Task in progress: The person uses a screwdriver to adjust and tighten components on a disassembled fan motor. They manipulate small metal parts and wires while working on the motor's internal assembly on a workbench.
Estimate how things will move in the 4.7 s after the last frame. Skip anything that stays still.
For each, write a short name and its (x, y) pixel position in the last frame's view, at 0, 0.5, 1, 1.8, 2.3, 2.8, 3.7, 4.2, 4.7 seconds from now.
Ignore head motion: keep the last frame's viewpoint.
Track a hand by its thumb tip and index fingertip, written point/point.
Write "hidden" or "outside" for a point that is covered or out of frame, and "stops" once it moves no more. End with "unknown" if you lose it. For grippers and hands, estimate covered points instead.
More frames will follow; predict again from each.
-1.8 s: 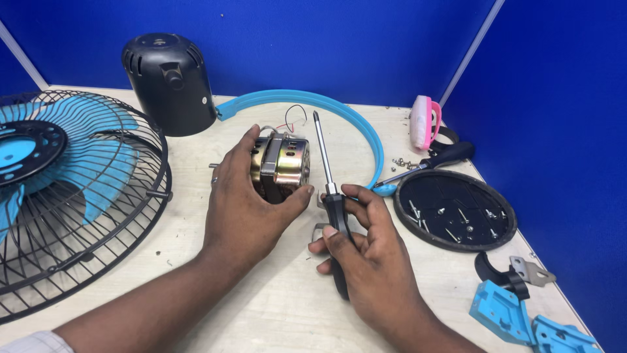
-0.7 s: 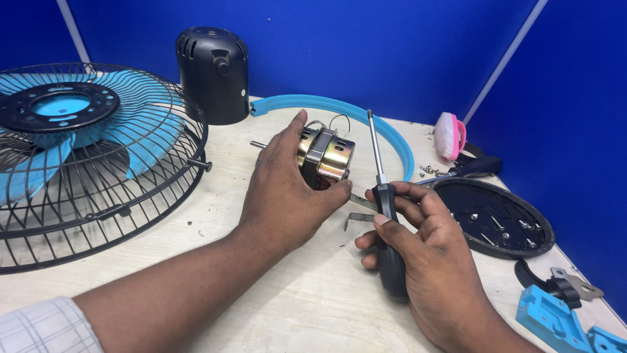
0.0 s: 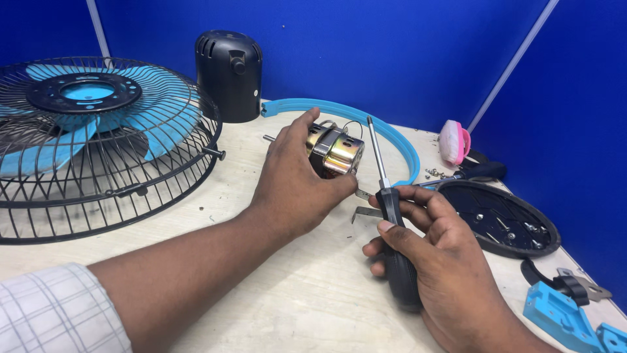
brass-colored fan motor: (333, 152) (332, 163) (331, 159) (320, 151) (319, 144) (318, 146) (320, 146) (312, 146) (308, 149)
black-handled screwdriver: (391, 211) (393, 222) (389, 218) (380, 183) (376, 183) (379, 199) (382, 200) (377, 204) (381, 195)
left hand: (348, 183)/(308, 112) (334, 174)/(314, 110) (330, 170)/(317, 112) (319, 156)/(318, 108) (330, 155)/(303, 103) (309, 108)/(308, 112) (332, 141)/(299, 105) (310, 154)/(302, 107) (333, 152)/(310, 113)
right hand: (385, 225)/(385, 198) (385, 236)/(394, 203) (384, 238)/(395, 206) (368, 191)/(379, 169) (371, 213)/(385, 169) (373, 219)/(384, 186) (382, 220)/(390, 190) (383, 228)/(383, 199) (397, 214)/(387, 191)

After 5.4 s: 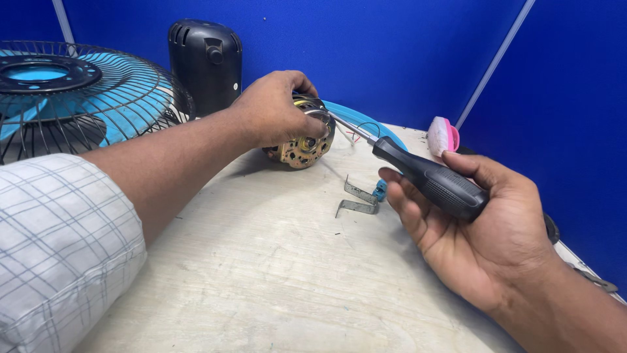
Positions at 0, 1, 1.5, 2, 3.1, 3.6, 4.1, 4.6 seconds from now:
black-handled screwdriver: (399, 158) (387, 165) (386, 166) (390, 170) (388, 167) (391, 165) (394, 165) (389, 167)
right hand: (454, 157)/(408, 172) (427, 178)/(399, 188) (441, 176)/(400, 197) (419, 171)/(401, 182) (449, 175)/(434, 195) (446, 166)/(433, 184) (454, 172)/(432, 190) (426, 169)/(413, 172)

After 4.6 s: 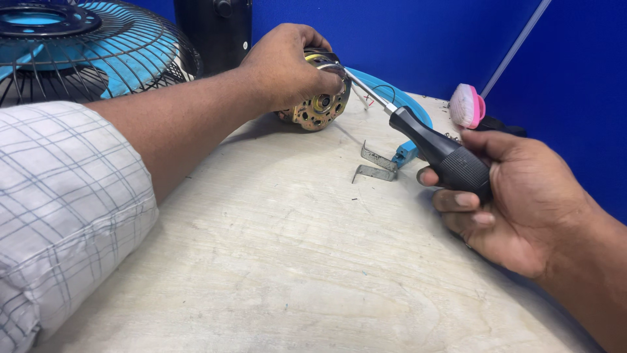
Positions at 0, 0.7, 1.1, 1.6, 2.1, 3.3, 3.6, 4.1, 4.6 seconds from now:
left hand: (336, 88)/(324, 56) (334, 88)/(323, 55) (334, 89)/(327, 38) (335, 88)/(327, 32) (336, 87)/(331, 35) (338, 86)/(332, 39) stops
right hand: (454, 128)/(438, 133) (462, 130)/(433, 146) (479, 146)/(451, 167) (451, 131)/(421, 147) (459, 130)/(441, 146) (473, 125)/(435, 139) (485, 144)/(461, 161) (449, 122)/(421, 140) (450, 130)/(443, 142)

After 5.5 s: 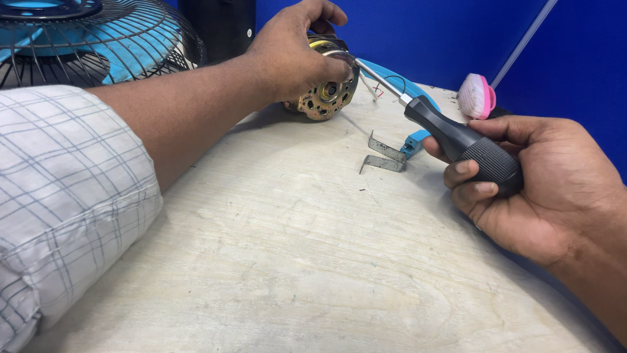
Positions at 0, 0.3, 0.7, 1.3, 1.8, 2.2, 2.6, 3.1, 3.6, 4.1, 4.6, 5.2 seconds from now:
left hand: (344, 74)/(338, 23) (343, 74)/(337, 23) (346, 74)/(339, 21) (348, 74)/(340, 24) (348, 70)/(330, 34) (345, 75)/(333, 31) (345, 74)/(335, 29) (346, 75)/(337, 28) (347, 72)/(335, 29) (347, 73)/(337, 27) (349, 74)/(335, 33) (349, 74)/(335, 32)
right hand: (484, 126)/(455, 129) (487, 111)/(454, 117) (467, 118)/(436, 119) (493, 122)/(478, 128) (517, 127)/(472, 140) (491, 121)/(463, 127) (486, 118)/(464, 132) (502, 124)/(454, 144) (481, 114)/(429, 128) (468, 111)/(440, 118) (478, 121)/(473, 117) (456, 117)/(440, 133)

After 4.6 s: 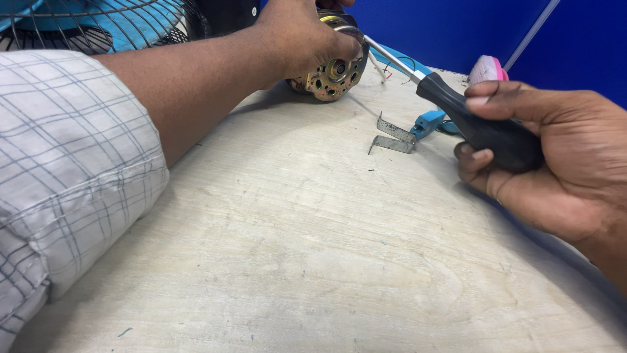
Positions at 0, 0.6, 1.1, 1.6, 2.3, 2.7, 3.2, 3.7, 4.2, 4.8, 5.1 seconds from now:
brass-colored fan motor: (332, 61) (332, 61) (333, 61) (333, 61) (333, 61) (331, 61) (335, 64) (344, 69) stops
black-handled screwdriver: (441, 95) (435, 100) (441, 96) (434, 100) (441, 96) (442, 103) (451, 120) (459, 130) (509, 171) stops
left hand: (356, 55)/(342, 11) (356, 55)/(342, 11) (357, 55)/(329, 33) (356, 55)/(325, 34) (355, 56)/(327, 36) (356, 56)/(327, 31) (361, 65)/(353, 15) (371, 73)/(366, 26) (377, 70)/(374, 23) (374, 69)/(371, 22) (375, 68)/(370, 20)
right hand: (492, 101)/(485, 98) (468, 97)/(450, 116) (515, 102)/(483, 123) (470, 97)/(435, 111) (493, 104)/(457, 120) (486, 94)/(457, 95) (457, 133)/(442, 124) (457, 149)/(449, 128) (451, 99)/(445, 100) (411, 62)/(404, 69) (405, 47)/(400, 53)

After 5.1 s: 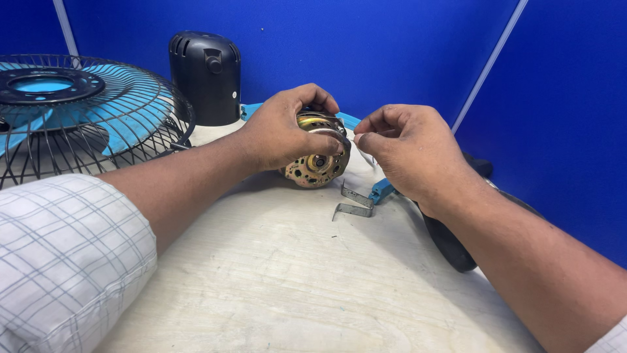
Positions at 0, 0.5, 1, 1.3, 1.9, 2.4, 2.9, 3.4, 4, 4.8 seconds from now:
brass-colored fan motor: (315, 150) (322, 153) (335, 158) (336, 158) (337, 158) (337, 158) (336, 159) (334, 159) (331, 154) (327, 152)
long silver screw: hidden hidden hidden hidden (365, 141) (365, 141) (358, 207) (358, 207) hidden hidden
left hand: (337, 151)/(332, 113) (343, 154)/(335, 114) (356, 158)/(347, 117) (361, 157)/(348, 118) (358, 158)/(347, 112) (359, 156)/(353, 113) (358, 156)/(352, 114) (345, 117)/(351, 112) (336, 112)/(334, 107) (315, 92)/(322, 98)
right hand: (357, 139)/(356, 141) (354, 130)/(354, 142) (360, 133)/(359, 138) (364, 134)/(363, 141) (372, 133)/(362, 137) (376, 134)/(364, 137) (371, 138)/(365, 142) (371, 137)/(367, 144) (355, 204)/(364, 206) (337, 213)/(343, 207)

